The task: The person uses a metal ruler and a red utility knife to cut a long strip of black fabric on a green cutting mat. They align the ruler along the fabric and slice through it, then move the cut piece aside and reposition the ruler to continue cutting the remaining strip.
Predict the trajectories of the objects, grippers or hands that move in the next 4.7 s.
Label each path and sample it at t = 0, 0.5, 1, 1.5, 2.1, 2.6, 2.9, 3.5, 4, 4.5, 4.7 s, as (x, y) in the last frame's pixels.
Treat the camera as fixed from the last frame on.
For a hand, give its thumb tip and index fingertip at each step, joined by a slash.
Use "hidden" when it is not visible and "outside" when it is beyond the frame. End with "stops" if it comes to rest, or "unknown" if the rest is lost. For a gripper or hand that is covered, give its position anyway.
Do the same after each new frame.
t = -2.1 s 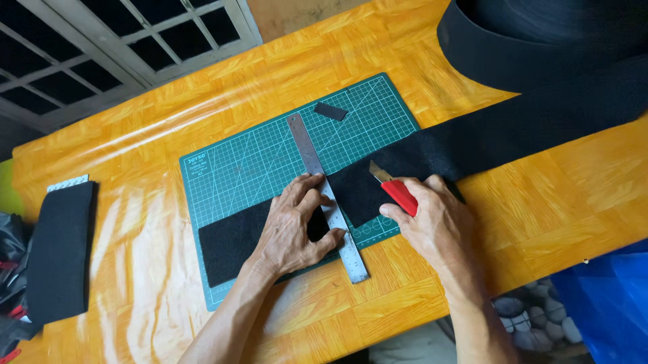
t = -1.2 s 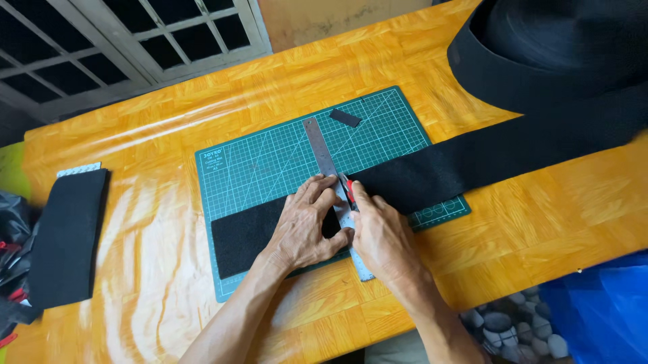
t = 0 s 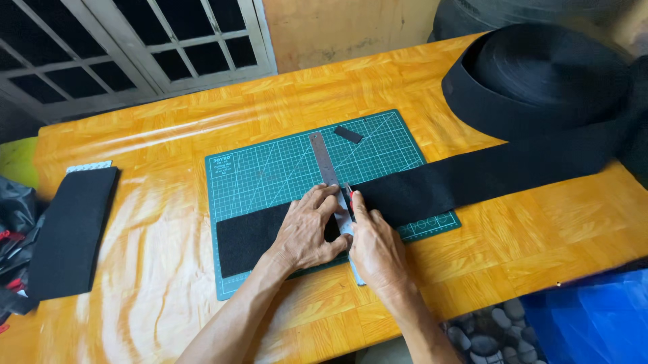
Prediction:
red utility knife: (351, 200) (343, 202) (352, 217) (349, 201) (351, 219) (354, 198) (343, 201) (356, 230) (348, 206) (345, 201) (343, 200)
left hand: (350, 240)/(338, 216) (349, 238)/(337, 216) (347, 241)/(338, 215) (349, 240)/(337, 215) (349, 239)/(337, 215) (341, 232)/(335, 215) stops
right hand: (353, 225)/(355, 192) (351, 233)/(348, 197) (366, 258)/(358, 220) (353, 222)/(355, 190) (365, 259)/(358, 218) (358, 220)/(358, 187) (352, 226)/(347, 192) (367, 260)/(362, 219) (353, 228)/(352, 195) (355, 239)/(350, 199) (356, 235)/(349, 198)

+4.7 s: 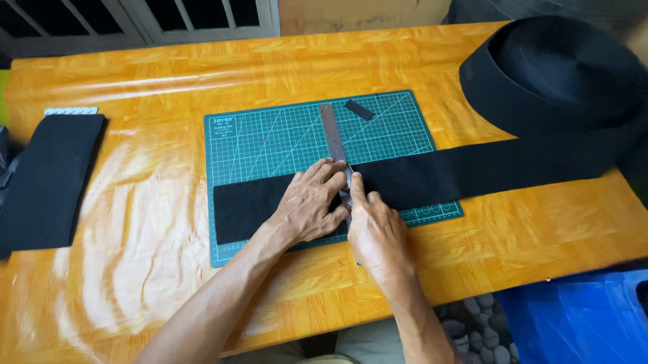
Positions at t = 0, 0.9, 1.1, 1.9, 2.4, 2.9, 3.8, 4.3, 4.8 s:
red utility knife: (349, 178) (351, 178) (353, 184) (378, 212) (353, 179) (362, 212) (353, 176) (360, 207) (397, 166)
right hand: (359, 215)/(355, 176) (355, 198)/(355, 166) (360, 204)/(357, 171) (391, 251)/(382, 202) (356, 198)/(356, 167) (375, 251)/(370, 209) (356, 196)/(358, 167) (372, 241)/(367, 202) (389, 179)/(398, 158)

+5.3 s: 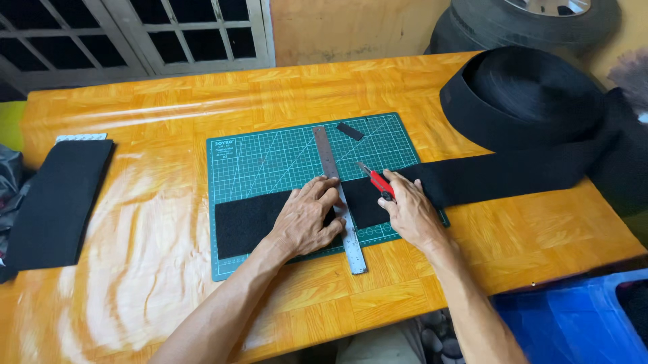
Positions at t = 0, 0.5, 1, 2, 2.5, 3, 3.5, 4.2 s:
red utility knife: (381, 184) (351, 199) (343, 195) (375, 206) (369, 186) (353, 195) (341, 194) (383, 198)
right hand: (378, 200)/(383, 173) (353, 219)/(351, 183) (349, 221)/(348, 185) (370, 228)/(381, 215) (366, 205)/(373, 176) (352, 214)/(354, 181) (350, 228)/(347, 187) (379, 219)/(387, 203)

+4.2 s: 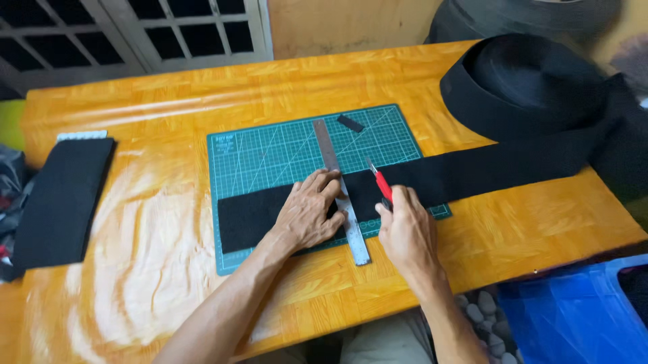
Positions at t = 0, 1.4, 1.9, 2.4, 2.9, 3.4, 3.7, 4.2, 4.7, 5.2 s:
red utility knife: (384, 186) (388, 174) (388, 173) (388, 174) (386, 174) (403, 187) stops
rectangular black fabric piece: (275, 215) (290, 216) (292, 214) (288, 219) (288, 227) (284, 246) (271, 247) (263, 239) (247, 234) (181, 225)
long rolled strip of black fabric: (497, 168) (497, 167) (495, 168) (491, 169) (479, 170) (474, 165) stops
left hand: (345, 216)/(338, 200) (343, 213)/(336, 187) (303, 220)/(292, 188) (299, 217)/(284, 188) (285, 207)/(273, 185) (270, 225)/(274, 217) (256, 230)/(258, 227) (211, 256)/(205, 240) (194, 259)/(191, 245) (121, 269)/(103, 268)
right hand: (380, 206)/(388, 191) (391, 184)/(402, 175) (393, 185)/(398, 171) (393, 186)/(399, 171) (393, 186)/(397, 171) (321, 212)/(328, 170) (309, 212)/(319, 202) (313, 202)/(313, 180) (299, 182)/(299, 170) (254, 170)/(256, 159)

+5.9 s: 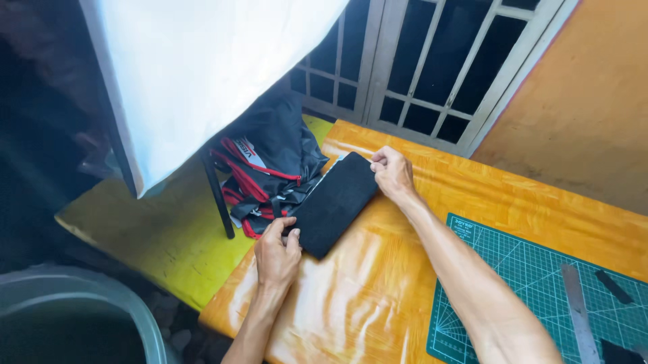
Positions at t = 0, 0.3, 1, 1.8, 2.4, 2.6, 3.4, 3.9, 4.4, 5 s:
metal ruler: (580, 318) (580, 318) (580, 318) (580, 318) outside outside outside outside (590, 284) (576, 278)
long rolled strip of black fabric: (626, 354) (626, 354) (626, 354) (626, 354) (626, 354) (626, 354) outside outside outside outside
small black fabric scrap: (614, 287) (614, 287) (614, 287) (614, 287) (614, 287) (614, 287) (614, 287) (614, 287) (615, 287) (593, 262)
left hand: (293, 231)/(294, 220) (294, 228)/(295, 219) (296, 229)/(296, 219) (296, 233)/(291, 214) (502, 328)/(494, 307) outside/(575, 362) outside/(647, 362) outside/(641, 357) outside outside
right hand: (372, 165)/(372, 160) (364, 169)/(365, 163) (346, 177)/(348, 161) (399, 254)/(418, 218) outside outside outside outside (642, 301)/(631, 291) (615, 267)/(606, 265)

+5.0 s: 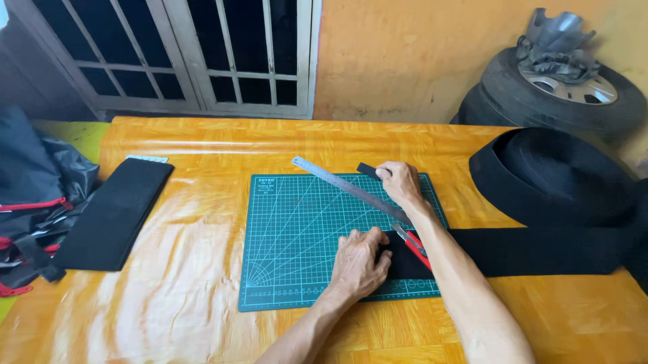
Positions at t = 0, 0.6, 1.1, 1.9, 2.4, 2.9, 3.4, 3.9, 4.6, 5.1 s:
long rolled strip of black fabric: (516, 252) (512, 252) (480, 251) (465, 254) (456, 259) (449, 259) (450, 260) (450, 256) stops
left hand: (388, 256)/(384, 246) (387, 252)/(386, 244) (379, 252)/(376, 244) (306, 256)/(304, 248) (263, 258)/(262, 249) (252, 261)/(234, 248) (251, 262)/(260, 246) (252, 259)/(259, 244) stops
right hand: (379, 170)/(375, 170) (535, 207)/(547, 176) (507, 172)/(533, 167) (533, 209)/(555, 193) (505, 180)/(543, 177) (373, 256)/(380, 233) (373, 260)/(377, 233) (372, 256)/(375, 232) (370, 261)/(371, 230) (373, 265)/(374, 234)

